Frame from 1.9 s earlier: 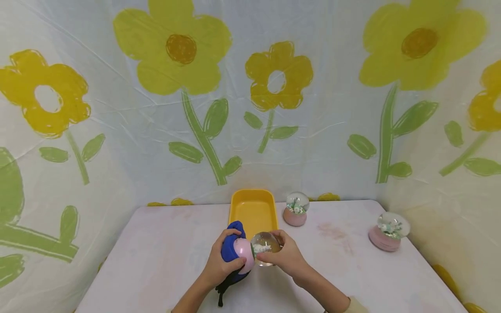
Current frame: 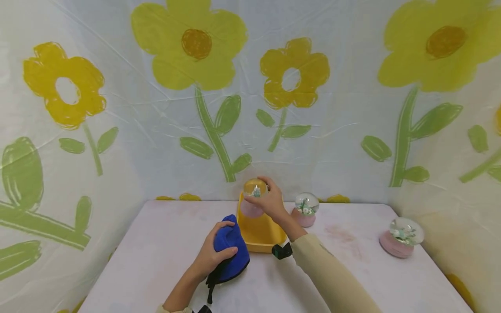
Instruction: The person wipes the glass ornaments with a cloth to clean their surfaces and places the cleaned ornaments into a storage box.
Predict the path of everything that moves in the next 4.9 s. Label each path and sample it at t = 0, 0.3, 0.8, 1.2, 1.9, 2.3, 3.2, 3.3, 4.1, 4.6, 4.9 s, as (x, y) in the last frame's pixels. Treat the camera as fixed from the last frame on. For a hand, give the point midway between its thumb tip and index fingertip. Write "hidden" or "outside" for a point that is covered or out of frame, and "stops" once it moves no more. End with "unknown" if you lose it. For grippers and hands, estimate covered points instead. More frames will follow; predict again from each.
blue cloth with black trim: (230, 250) (230, 250) (232, 253) (234, 254) (235, 256) (235, 259) (243, 266) (244, 264) (242, 262) (241, 259) (241, 258)
left hand: (243, 235) (243, 236) (245, 239) (247, 240) (251, 240) (252, 243) (260, 252) (261, 252) (260, 250) (258, 248) (257, 245)
right hand: (259, 187) (259, 185) (260, 186) (258, 189) (259, 191) (258, 193) (299, 186) (307, 189) (315, 205) (310, 215) (311, 214)

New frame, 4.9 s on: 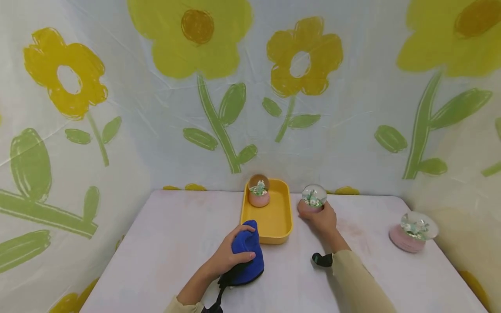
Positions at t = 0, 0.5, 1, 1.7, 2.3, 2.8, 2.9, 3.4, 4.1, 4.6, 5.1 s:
blue cloth with black trim: (246, 253) (245, 258) (242, 245) (248, 232) (239, 230) (237, 232) (238, 233) (230, 230) (234, 230) (237, 240) (240, 233)
medium snow globe with pink base: (312, 201) (317, 200) (314, 194) (281, 215) (267, 237) (265, 229) (263, 230) (252, 232) (259, 229) (259, 240) (262, 229)
left hand: (263, 240) (260, 242) (253, 228) (253, 210) (255, 214) (250, 223) (249, 221) (248, 222) (254, 224) (254, 217) (259, 222)
right hand: (318, 207) (324, 205) (315, 199) (291, 225) (278, 239) (283, 230) (282, 231) (272, 237) (279, 229) (278, 250) (283, 228)

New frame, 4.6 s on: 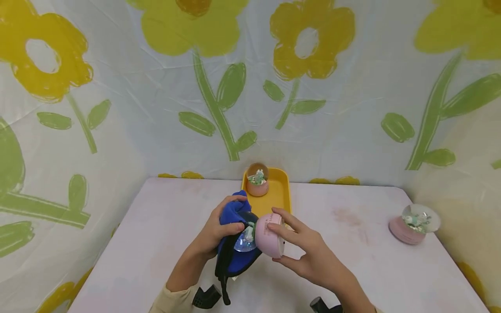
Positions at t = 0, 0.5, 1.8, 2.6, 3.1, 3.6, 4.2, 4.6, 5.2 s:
blue cloth with black trim: (235, 233) (238, 226) (243, 235) (246, 223) (244, 226) (244, 228) (247, 240) (254, 238) (249, 238)
medium snow globe with pink base: (258, 234) (261, 223) (264, 234) (267, 222) (260, 229) (264, 227) (268, 236) (277, 233) (266, 231)
left hand: (253, 209) (258, 215) (266, 222) (269, 216) (262, 209) (260, 213) (270, 225) (275, 223) (262, 209)
right hand: (278, 244) (283, 221) (284, 235) (286, 223) (275, 240) (285, 221) (283, 244) (294, 221) (284, 241)

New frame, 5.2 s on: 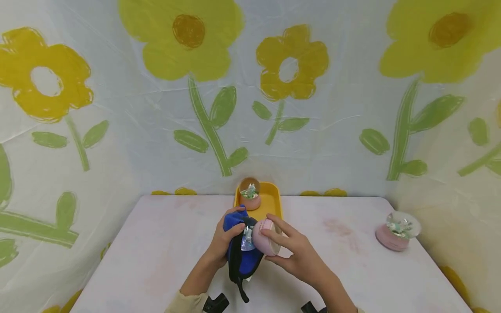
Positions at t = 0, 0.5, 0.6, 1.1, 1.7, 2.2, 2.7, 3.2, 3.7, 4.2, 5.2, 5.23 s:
blue cloth with black trim: (240, 245) (243, 240) (243, 239) (240, 243) (244, 245) (235, 234) (238, 241) (238, 239) (239, 239) (242, 240) stops
medium snow globe with pink base: (257, 237) (264, 234) (265, 235) (258, 235) (262, 237) (258, 232) (256, 236) (260, 234) (259, 230) (262, 243) (278, 239) (277, 239)
left hand: (252, 216) (261, 226) (261, 225) (256, 223) (264, 228) (254, 224) (249, 217) (254, 222) (249, 217) (257, 221) (254, 218) (254, 218)
right hand: (273, 245) (282, 225) (281, 227) (274, 241) (277, 239) (277, 226) (268, 246) (277, 231) (276, 233) (265, 242) (289, 231) (289, 231)

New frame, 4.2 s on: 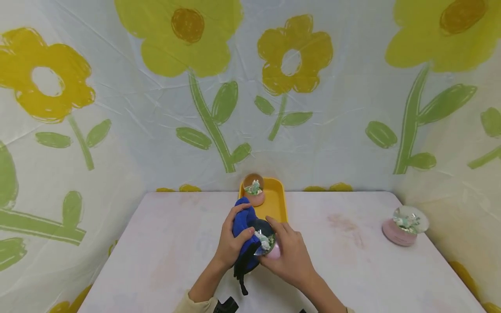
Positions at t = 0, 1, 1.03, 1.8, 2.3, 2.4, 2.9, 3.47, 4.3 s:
medium snow globe with pink base: (265, 239) (281, 235) (281, 235) (273, 235) (264, 234) (266, 235) (270, 238) (265, 237) (274, 236)
left hand: (260, 217) (257, 214) (257, 214) (260, 216) (260, 223) (262, 222) (266, 230) (261, 219) (268, 226)
right hand: (269, 238) (292, 227) (292, 227) (287, 230) (279, 233) (278, 235) (278, 232) (275, 242) (286, 227)

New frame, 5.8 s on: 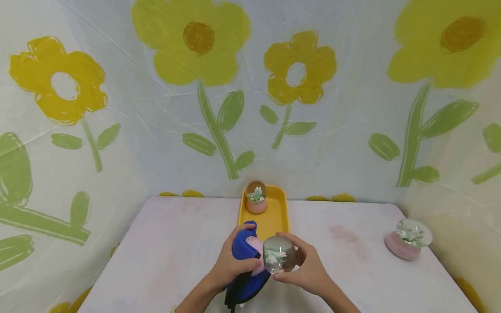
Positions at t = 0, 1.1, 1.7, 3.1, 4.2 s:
blue cloth with black trim: (245, 261) (245, 262) (240, 271) (242, 260) (240, 259)
medium snow globe with pink base: (270, 255) (270, 254) (261, 262) (269, 255) (264, 256)
right hand: (282, 251) (278, 253) (270, 269) (282, 250) (275, 253)

